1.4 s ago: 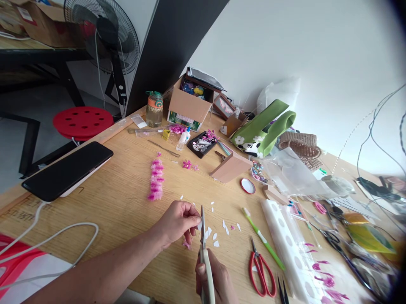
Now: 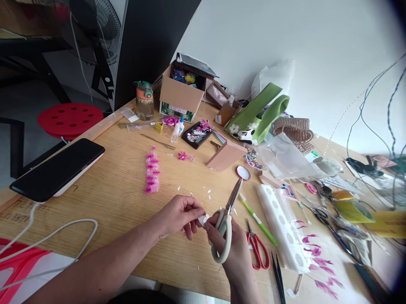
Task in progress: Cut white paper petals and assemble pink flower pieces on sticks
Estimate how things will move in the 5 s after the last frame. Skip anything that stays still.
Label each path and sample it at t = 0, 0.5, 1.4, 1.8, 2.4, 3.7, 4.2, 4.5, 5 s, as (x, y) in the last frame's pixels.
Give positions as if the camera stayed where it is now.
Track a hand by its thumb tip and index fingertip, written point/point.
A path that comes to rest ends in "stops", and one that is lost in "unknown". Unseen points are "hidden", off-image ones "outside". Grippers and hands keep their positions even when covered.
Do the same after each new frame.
white-handled scissors: (226, 217) (227, 216) (228, 217) (229, 217) (228, 218) (222, 215) (199, 234) stops
white paper petal: (204, 220) (204, 218) (206, 216) (206, 217) (204, 214) (201, 207) stops
left hand: (210, 210)/(204, 217) (209, 213)/(200, 218) (208, 212)/(204, 216) (208, 214)/(204, 217) (206, 202)/(199, 219) (205, 206)/(198, 212) (202, 205)/(197, 209) (200, 206)/(197, 210) (198, 206)/(197, 210)
right hand: (205, 222)/(210, 228) (205, 217)/(211, 224) (209, 217)/(213, 220) (209, 217)/(212, 222) (205, 219)/(209, 224) (211, 219)/(205, 221) (196, 241)/(187, 251) (195, 242)/(187, 254) (193, 241)/(190, 254)

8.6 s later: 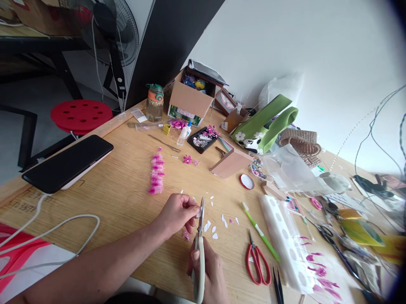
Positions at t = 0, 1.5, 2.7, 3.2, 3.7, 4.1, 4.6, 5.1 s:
white-handled scissors: (200, 239) (201, 241) (203, 242) (204, 244) (205, 243) (206, 246) (210, 249) (210, 252)
white paper petal: (199, 214) (200, 216) (200, 219) (201, 220) (202, 221) (201, 223) stops
left hand: (201, 210)/(197, 215) (201, 213)/(198, 217) (203, 216)/(199, 219) (203, 217)/(199, 220) (206, 218)/(201, 219) (205, 220)/(202, 221) (206, 223)/(202, 223) (205, 227)/(202, 227)
right hand: (194, 247)/(192, 262) (196, 250)/(193, 263) (198, 252)/(195, 266) (199, 254)/(196, 267) (200, 253)/(197, 266) (201, 256)/(198, 269) (208, 260)/(203, 275) (208, 264)/(206, 280)

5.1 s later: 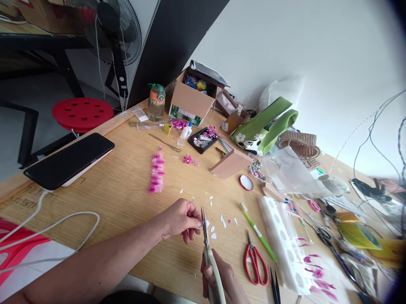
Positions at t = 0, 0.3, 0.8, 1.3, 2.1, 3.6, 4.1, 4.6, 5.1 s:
white-handled scissors: (209, 251) (210, 256) (212, 259) (212, 259) (241, 235) (240, 233) (240, 285) (236, 276) (244, 277)
white paper petal: (202, 225) (202, 227) (202, 229) (202, 226) (210, 227) (202, 216) (201, 217) (203, 229) (207, 238)
left hand: (204, 226)/(201, 226) (203, 230)/(201, 231) (202, 231)/(201, 232) (202, 228)/(201, 228) (213, 226)/(208, 225) (205, 212)/(199, 215) (201, 213)/(198, 217) (205, 226)/(199, 229) (213, 240)/(206, 244)
right hand: (207, 263)/(204, 279) (207, 273)/(204, 285) (208, 278)/(207, 289) (206, 274)/(206, 286) (218, 232)/(215, 237) (214, 229)/(219, 235) (239, 290)/(241, 301) (234, 286)/(239, 295) (206, 239)/(203, 247)

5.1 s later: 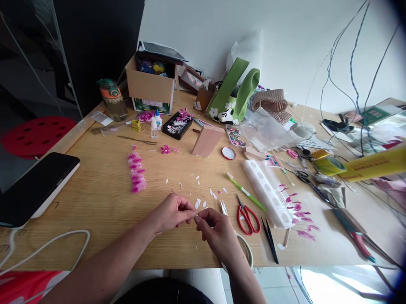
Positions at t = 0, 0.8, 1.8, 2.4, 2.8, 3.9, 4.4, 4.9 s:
white paper petal: (196, 215) (207, 208) hidden (207, 208) (206, 210) (204, 211) (197, 211) (198, 210)
left hand: (200, 214)/(196, 220) (172, 175)/(167, 176) (169, 174)/(165, 175) (171, 174)/(167, 176) (173, 175)/(168, 177) (193, 196)/(190, 194) (198, 209)/(195, 214) (199, 211)/(196, 215)
right hand: (195, 215)/(195, 223) (210, 210)/(209, 216) (216, 215)/(199, 202) (220, 223)/(204, 211) (216, 220)/(205, 212) (204, 211)/(207, 215) (198, 210)/(199, 213) (201, 208)/(199, 210)

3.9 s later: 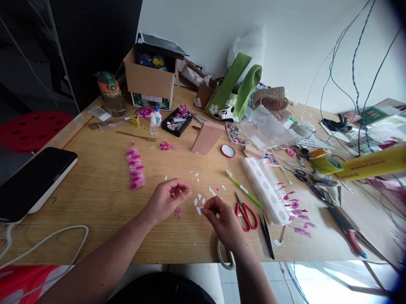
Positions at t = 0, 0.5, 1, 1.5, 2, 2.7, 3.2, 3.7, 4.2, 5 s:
left hand: (192, 193)/(189, 191) (197, 206)/(194, 211) (198, 208)/(195, 211) (194, 203)/(191, 206) (146, 161)/(141, 161) (160, 173)/(163, 174) (163, 176)/(167, 178) (160, 176)/(166, 178) (152, 169)/(158, 164) (153, 167)/(158, 162)
right hand: (203, 208)/(206, 211) (197, 206)/(198, 210) (200, 204)/(198, 207) (207, 201)/(206, 204) (207, 207)/(203, 210) (216, 203)/(214, 206) (226, 211)/(223, 214) (227, 212)/(224, 214) (177, 180)/(174, 181) (171, 176)/(169, 177)

